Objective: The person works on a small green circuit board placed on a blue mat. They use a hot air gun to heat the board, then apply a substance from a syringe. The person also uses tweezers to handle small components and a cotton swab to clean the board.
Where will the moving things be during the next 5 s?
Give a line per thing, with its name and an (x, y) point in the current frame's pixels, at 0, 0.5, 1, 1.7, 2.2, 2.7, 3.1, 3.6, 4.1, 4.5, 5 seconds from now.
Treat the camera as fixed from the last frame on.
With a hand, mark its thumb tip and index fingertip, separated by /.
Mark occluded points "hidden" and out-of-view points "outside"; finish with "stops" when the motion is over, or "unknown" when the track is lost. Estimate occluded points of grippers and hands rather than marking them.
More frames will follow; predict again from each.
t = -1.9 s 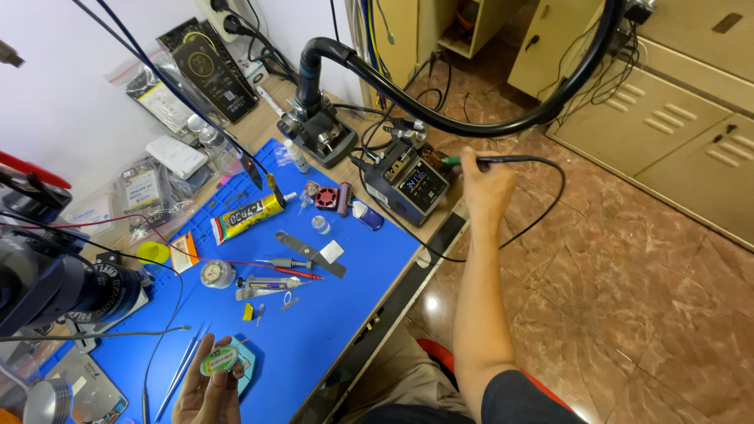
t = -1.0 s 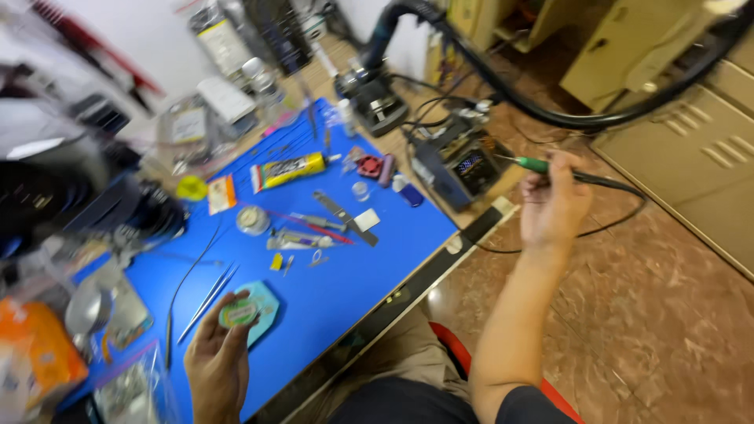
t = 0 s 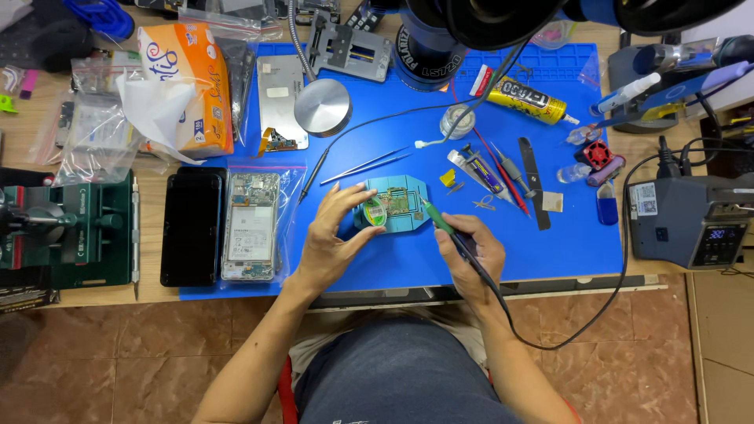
green and black soldering iron: (449, 232) (437, 229) (432, 242) (441, 239) (442, 238) (428, 214) (441, 226) (448, 234) (445, 242) (443, 245) (441, 255)
small green desoldering wick spool: (373, 213) (381, 250) (393, 273) (366, 237) (395, 250) (372, 248) (379, 244) (390, 243) (379, 245) (383, 245) (391, 244)
teal holder with circuit board: (395, 204) (395, 204) (395, 204) (395, 204) (395, 204) (384, 219) (391, 228) stops
left hand: (382, 228)/(371, 191) (394, 270)/(379, 231) (403, 289)/(399, 257) (381, 256)/(356, 222) (385, 259)/(389, 251) (364, 256)/(363, 252) (368, 250)/(369, 245) (380, 253)/(383, 242) (373, 253)/(371, 235) (376, 255)/(376, 237) (381, 248)/(388, 243)
right hand: (442, 228)/(446, 218) (420, 242)/(415, 231) (410, 252)/(413, 254) (442, 244)/(437, 226) (437, 243)/(436, 226) (400, 248)/(412, 220) (407, 261)/(422, 232) (443, 251)/(444, 215) (445, 252)/(440, 229) (434, 253)/(436, 234) (439, 260)/(436, 244)

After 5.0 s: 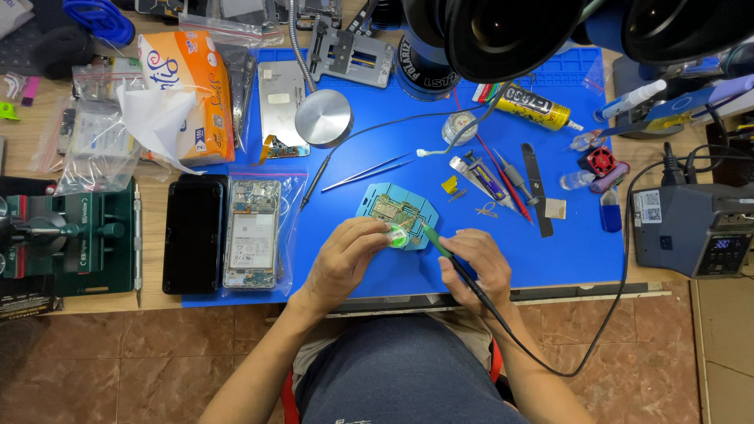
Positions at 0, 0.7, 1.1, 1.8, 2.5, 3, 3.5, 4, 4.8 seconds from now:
green and black soldering iron: (445, 251) (446, 249) (442, 256) (467, 234) (462, 238) (451, 244) (443, 251) (451, 241) (454, 252)
small green desoldering wick spool: (396, 237) (397, 236) (396, 234) (406, 249) (418, 271) (397, 270) (392, 273) (394, 263) (396, 240)
left hand: (385, 240)/(393, 236) (380, 242)/(392, 236) (379, 239)/(396, 231) (390, 255)/(406, 252) (413, 289)/(414, 275) (415, 257)/(421, 255) (419, 268)/(420, 268) (409, 270)/(409, 241) (385, 246)/(397, 238)
right hand: (443, 256)/(441, 240) (444, 254)/(439, 239) (439, 258)/(434, 243) (457, 245)/(445, 233) (448, 249)/(440, 249) (441, 250)/(431, 252) (434, 260)/(430, 266) (435, 253)/(433, 260) (453, 256)/(451, 236)

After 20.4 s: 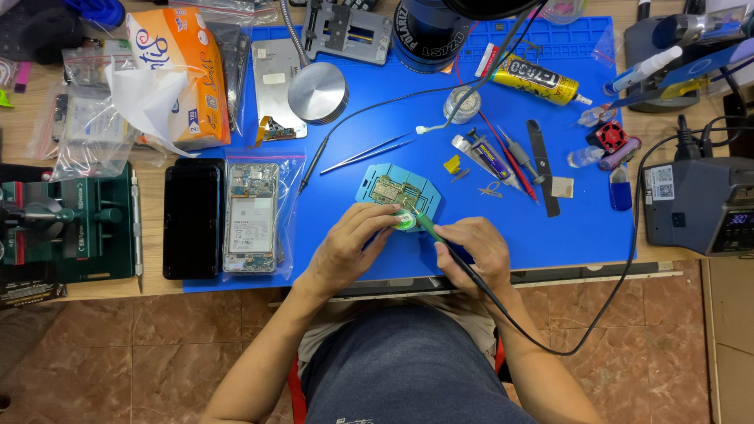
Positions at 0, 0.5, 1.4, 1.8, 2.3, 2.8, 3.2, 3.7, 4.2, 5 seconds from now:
green and black soldering iron: (441, 239) (441, 239) (438, 238) (438, 239) (437, 239) (439, 240) (467, 219) (455, 221) (453, 233) (472, 224)
small green desoldering wick spool: (405, 219) (405, 219) (404, 218) (403, 217) (404, 219) (405, 220) (369, 209) (365, 212) (356, 193) (378, 221)
teal holder with circuit board: (398, 196) (398, 196) (398, 196) (398, 196) (398, 196) (398, 196) (399, 198) (396, 202) (399, 206) (395, 216)
left hand: (394, 228)/(403, 218) (394, 228)/(403, 218) (394, 228)/(403, 217) (394, 227)/(401, 217) (394, 228)/(401, 217) (394, 229)/(403, 219) (359, 219)/(362, 209) (360, 221)/(359, 215) (349, 203)/(351, 198) (367, 230)/(368, 222)
right hand: (435, 242)/(434, 230) (437, 244)/(435, 230) (435, 244)/(432, 230) (434, 243)/(432, 229) (435, 244)/(432, 230) (436, 244)/(433, 231) (453, 238)/(444, 218) (429, 234)/(432, 229) (421, 251)/(430, 246) (449, 240)/(448, 217)

